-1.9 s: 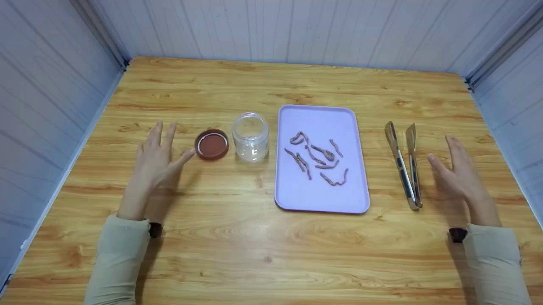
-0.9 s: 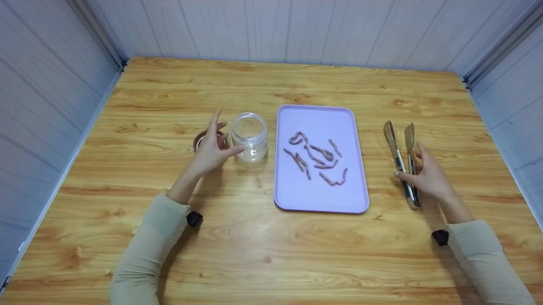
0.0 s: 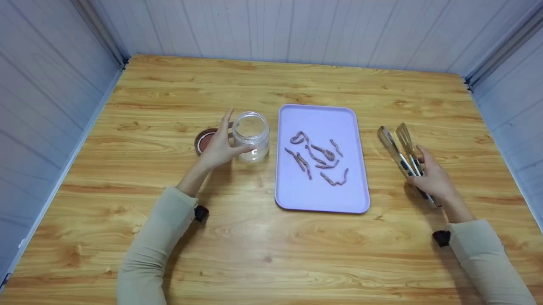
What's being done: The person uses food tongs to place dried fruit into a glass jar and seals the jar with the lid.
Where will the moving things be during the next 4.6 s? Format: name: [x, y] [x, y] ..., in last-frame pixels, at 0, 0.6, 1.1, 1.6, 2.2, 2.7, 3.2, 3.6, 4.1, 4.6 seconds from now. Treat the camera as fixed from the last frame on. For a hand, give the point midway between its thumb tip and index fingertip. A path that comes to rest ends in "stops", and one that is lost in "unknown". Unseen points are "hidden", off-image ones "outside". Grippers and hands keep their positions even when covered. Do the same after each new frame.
metal food tongs: [409, 164] [411, 155] [411, 149] [412, 146] [403, 145] [386, 148] [369, 152] [366, 153] stops
right hand: [410, 160] [415, 154] [418, 156] [421, 156] [412, 153] [395, 156] [379, 159] [374, 160] stops

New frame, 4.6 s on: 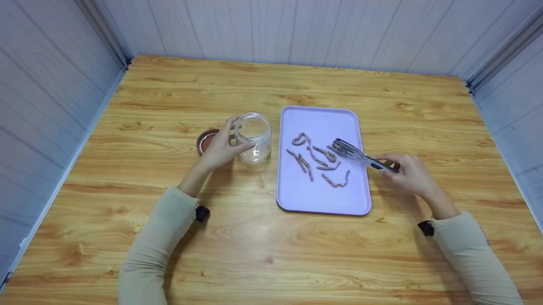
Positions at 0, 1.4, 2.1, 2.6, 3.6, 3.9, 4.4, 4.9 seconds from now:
metal food tongs: [365, 157] [371, 133] [345, 124] [319, 124] [285, 126] [292, 121] [325, 115] [343, 124]
short dried fruit strip: [335, 151] [337, 125] [308, 120] [283, 122] hidden hidden hidden hidden
right hand: [375, 164] [383, 140] [359, 130] [333, 129] [298, 130] [305, 128] [337, 121] [355, 131]

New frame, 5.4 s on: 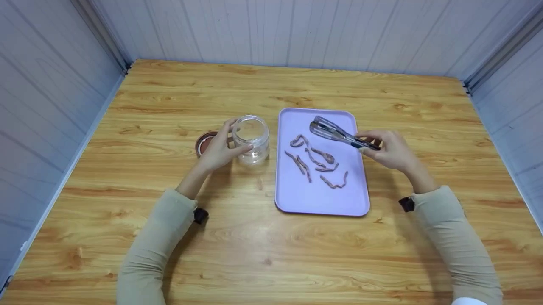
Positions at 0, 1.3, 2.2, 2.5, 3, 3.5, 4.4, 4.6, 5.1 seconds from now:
metal food tongs: [343, 136] [335, 147] [336, 145] [339, 139] [342, 128] [333, 120] [302, 119] [295, 123] [290, 128]
curled dried fruit strip: [300, 141] [301, 143] [301, 143] [302, 136] [304, 123] [293, 116] [260, 117] [253, 122] [253, 156]
right hand: [354, 142] [347, 154] [347, 152] [350, 146] [354, 136] [345, 128] [314, 126] [307, 129] [303, 133]

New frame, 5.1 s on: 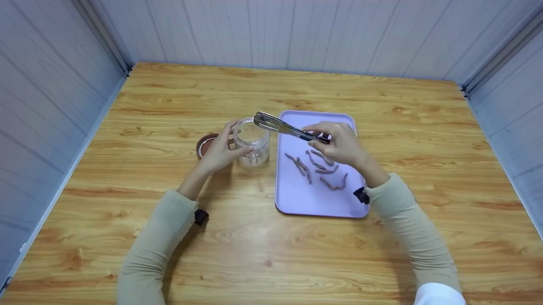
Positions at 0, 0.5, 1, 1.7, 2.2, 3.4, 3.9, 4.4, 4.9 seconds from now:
metal food tongs: [290, 130] [308, 122] [329, 126] [339, 151] [336, 158] [335, 155] [338, 148] [345, 136] [338, 124]
thin wavy dried fruit strip: [313, 163] [313, 163] [313, 163] [313, 163] [313, 163] [314, 156] [315, 149] [320, 134] [312, 122]
right hand: [303, 135] [320, 129] [341, 134] [349, 158] [347, 163] [347, 161] [350, 156] [356, 143] [351, 132]

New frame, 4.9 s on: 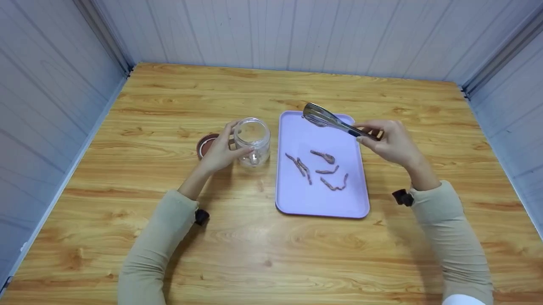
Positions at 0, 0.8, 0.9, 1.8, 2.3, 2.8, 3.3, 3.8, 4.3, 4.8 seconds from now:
metal food tongs: [339, 124] [308, 127] [304, 127] [278, 129] [297, 125] [322, 129] [339, 138] [356, 153] [361, 158] [359, 161]
thin wavy dried fruit strip: [312, 122] [281, 128] [277, 128] [252, 129] [253, 138] stops
right hand: [352, 132] [321, 133] [316, 133] [293, 134] [310, 131] [333, 136] [351, 145] [367, 159] [373, 166] [372, 168]

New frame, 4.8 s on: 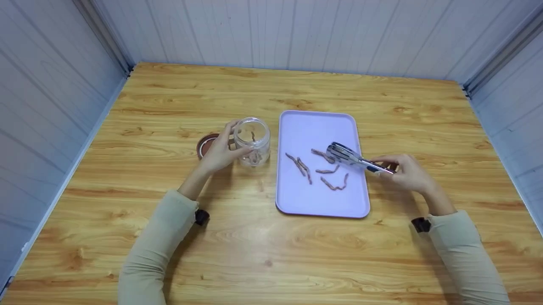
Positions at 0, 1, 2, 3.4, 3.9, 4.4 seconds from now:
metal food tongs: [360, 160] [358, 157] [352, 146] [326, 127] [303, 127] [298, 128]
thick hooked dried fruit strip: [326, 157] [324, 153] [316, 140] [286, 123] [263, 124] hidden
right hand: [373, 167] [371, 164] [363, 154] [338, 135] [316, 134] [311, 134]

